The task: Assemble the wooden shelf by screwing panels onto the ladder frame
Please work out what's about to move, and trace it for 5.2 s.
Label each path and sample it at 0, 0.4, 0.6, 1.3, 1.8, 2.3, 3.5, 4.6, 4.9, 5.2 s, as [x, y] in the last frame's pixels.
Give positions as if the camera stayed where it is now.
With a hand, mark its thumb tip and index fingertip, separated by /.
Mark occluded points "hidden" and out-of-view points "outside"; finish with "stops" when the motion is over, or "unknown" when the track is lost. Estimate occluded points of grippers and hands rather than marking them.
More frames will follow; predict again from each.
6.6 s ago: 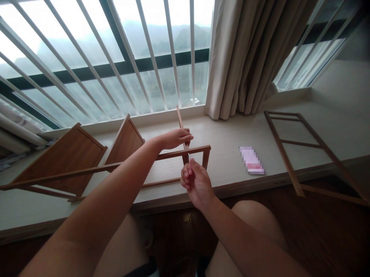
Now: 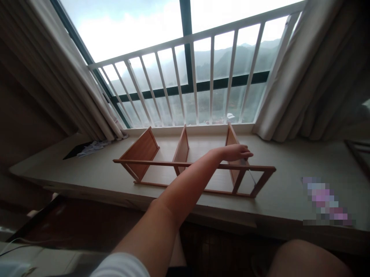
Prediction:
small metal hex key: [253, 177] [253, 177] [252, 176] [245, 174] stops
left hand: [253, 156]/[245, 161] [257, 154]/[246, 161] stops

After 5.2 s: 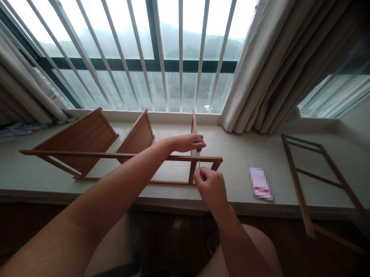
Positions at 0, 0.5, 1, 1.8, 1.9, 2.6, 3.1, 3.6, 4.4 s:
right hand: [198, 172]/[201, 184] [198, 171]/[201, 183] [196, 167]/[202, 183] [197, 163]/[197, 181] [198, 163]/[197, 181] [195, 167]/[196, 186] [197, 168]/[205, 183] [196, 166]/[204, 183] [198, 164]/[206, 182]

